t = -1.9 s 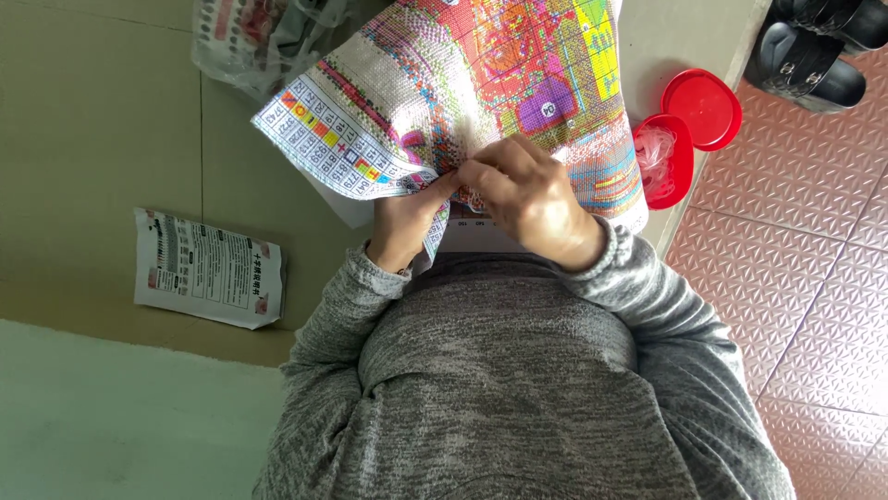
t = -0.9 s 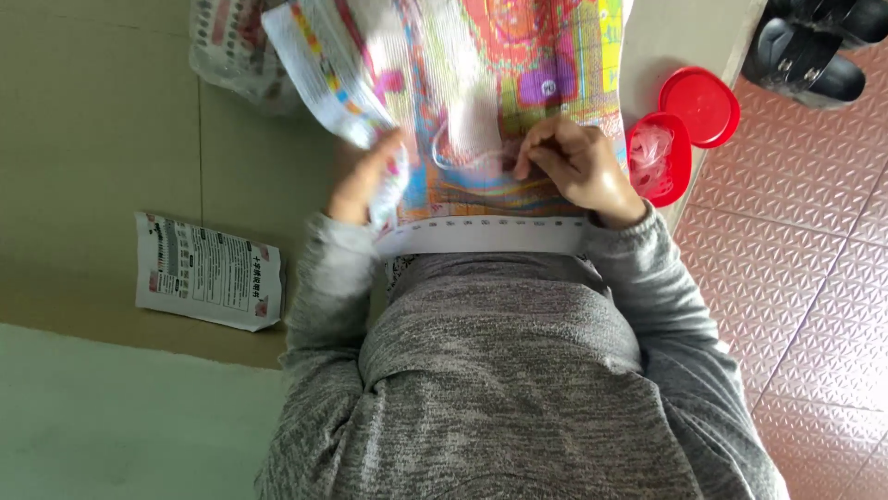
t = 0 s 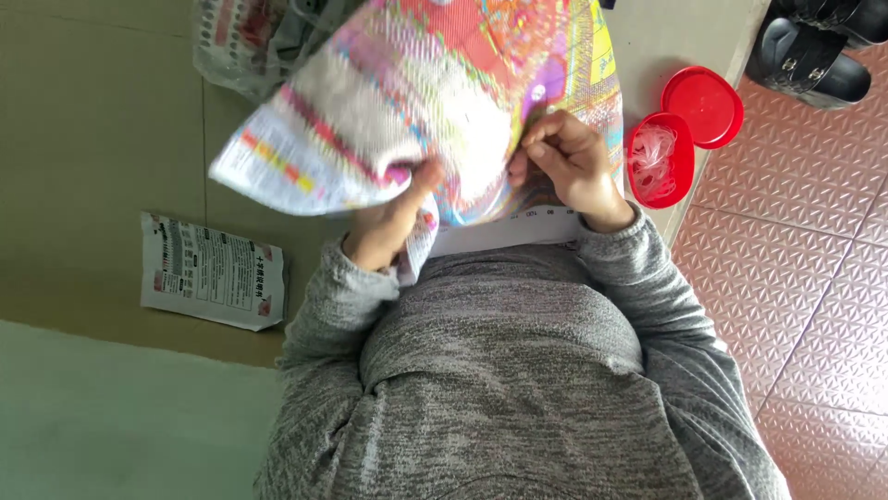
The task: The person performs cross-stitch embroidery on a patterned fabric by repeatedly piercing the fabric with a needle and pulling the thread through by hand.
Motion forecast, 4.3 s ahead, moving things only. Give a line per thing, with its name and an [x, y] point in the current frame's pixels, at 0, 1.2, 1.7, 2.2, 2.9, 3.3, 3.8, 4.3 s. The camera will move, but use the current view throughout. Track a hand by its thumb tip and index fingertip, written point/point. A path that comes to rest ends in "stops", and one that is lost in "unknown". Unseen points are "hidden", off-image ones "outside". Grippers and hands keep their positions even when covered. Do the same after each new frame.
colorful patterned cross-stitch fabric: [444, 111] [460, 101] stops
needle with pale pink thread: [511, 169] [461, 155] [465, 154] [466, 157] [466, 156] [453, 179] [482, 254] [461, 158]
left hand: [445, 187]/[424, 142] [444, 163]/[432, 150] [444, 164]/[436, 169] [447, 171]/[442, 162] [447, 170]/[443, 160] [460, 155]/[434, 157] [444, 154]/[424, 155] [444, 165]/[428, 145]
right hand: [530, 145]/[524, 145] [480, 158]/[485, 164] [477, 146]/[472, 150] [481, 149]/[473, 153] [474, 153]/[472, 145] [461, 180]/[452, 193] [511, 261]/[509, 264] [482, 161]/[471, 154]

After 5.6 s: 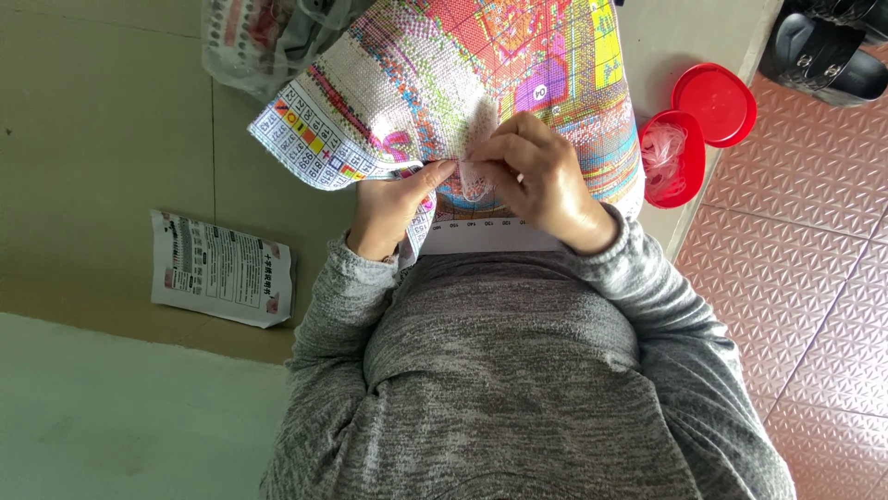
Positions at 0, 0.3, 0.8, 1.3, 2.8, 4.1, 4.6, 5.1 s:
needle with pale pink thread: [466, 161] [466, 159] [466, 160] [453, 206] [467, 161] [473, 205] [493, 297] [466, 154]
left hand: [461, 156]/[433, 165] [447, 166]/[439, 162] [450, 173]/[445, 160] [454, 151]/[427, 185] [455, 164]/[432, 162] [442, 163]/[423, 139] [448, 158]/[437, 140] [446, 167]/[437, 150]
right hand: [480, 158]/[472, 154] [486, 144]/[475, 152] [478, 152]/[475, 150] [462, 225]/[453, 229] [488, 149]/[475, 152] [490, 226]/[485, 216] [522, 300]/[506, 319] [495, 159]/[480, 156]

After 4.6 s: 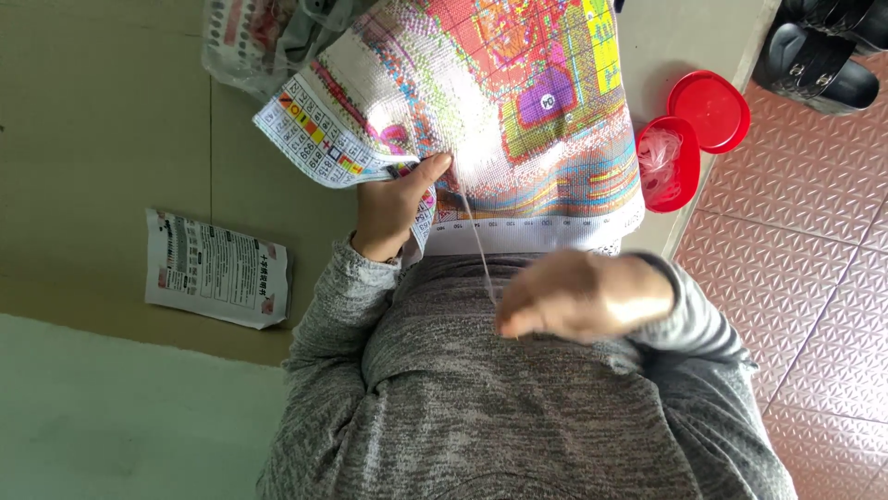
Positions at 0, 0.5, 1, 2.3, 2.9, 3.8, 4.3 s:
needle with pale pink thread: [493, 299] [466, 157] [488, 339] [469, 167] [469, 164] [468, 169] [484, 204]
left hand: [448, 161]/[437, 143] [446, 170]/[437, 153] [456, 160]/[435, 183] [458, 171]/[436, 152] [454, 173]/[446, 155] [461, 171]/[439, 180] [463, 167]/[439, 137]
right hand: [521, 302]/[506, 320] [494, 162]/[479, 159] [483, 380]/[480, 381] [493, 167]/[480, 163] [490, 150]/[478, 159] [483, 157]/[479, 154] [516, 203]/[519, 206]

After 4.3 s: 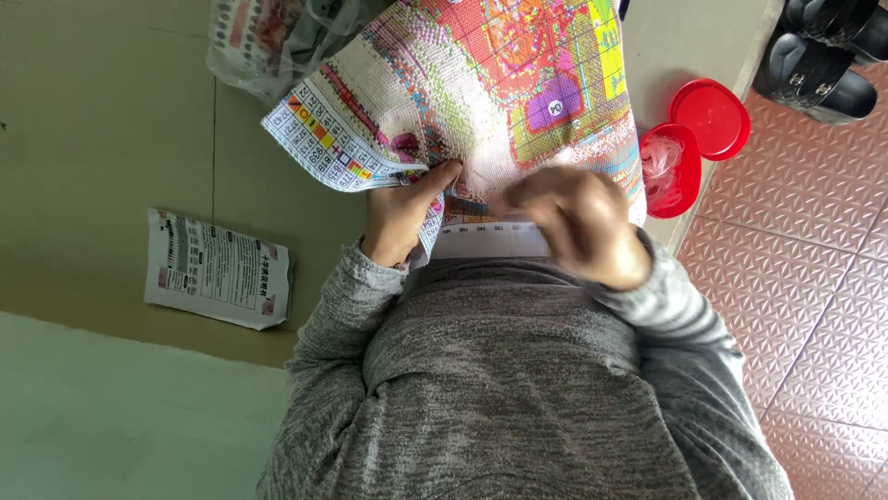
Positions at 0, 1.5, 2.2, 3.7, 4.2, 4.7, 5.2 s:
needle with pale pink thread: [484, 206] [469, 165] [469, 165] [470, 166] [470, 166] [470, 166] [458, 170]
left hand: [463, 169]/[439, 139] [453, 175]/[440, 147] [456, 174]/[447, 151] [458, 174]/[442, 141] [457, 174]/[444, 148] [456, 173]/[446, 153] [474, 165]/[453, 157]
right hand: [516, 205]/[519, 208] [488, 157]/[479, 153] [486, 154]/[476, 158] [488, 160]/[478, 162] [489, 159]/[477, 163] [485, 160]/[477, 161] [473, 165]/[457, 166]

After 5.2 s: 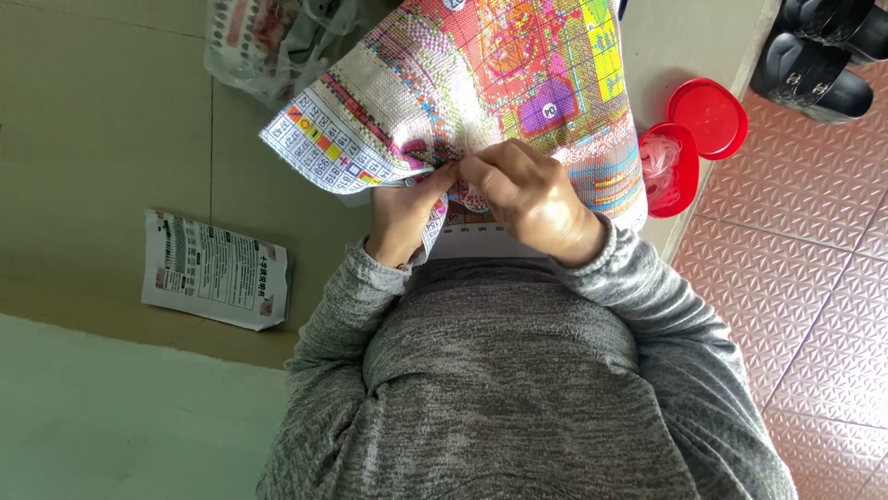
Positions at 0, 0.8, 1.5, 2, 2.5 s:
needle with pale pink thread: [459, 169] [534, 304] [469, 168] stops
left hand: [475, 165]/[454, 157] [455, 164]/[427, 128] [463, 172]/[438, 193] [466, 170]/[436, 205] [455, 177]/[447, 166]
right hand: [474, 165]/[459, 165] [576, 366]/[574, 353] [498, 172]/[484, 165] [492, 164]/[481, 162] [493, 162]/[481, 164]

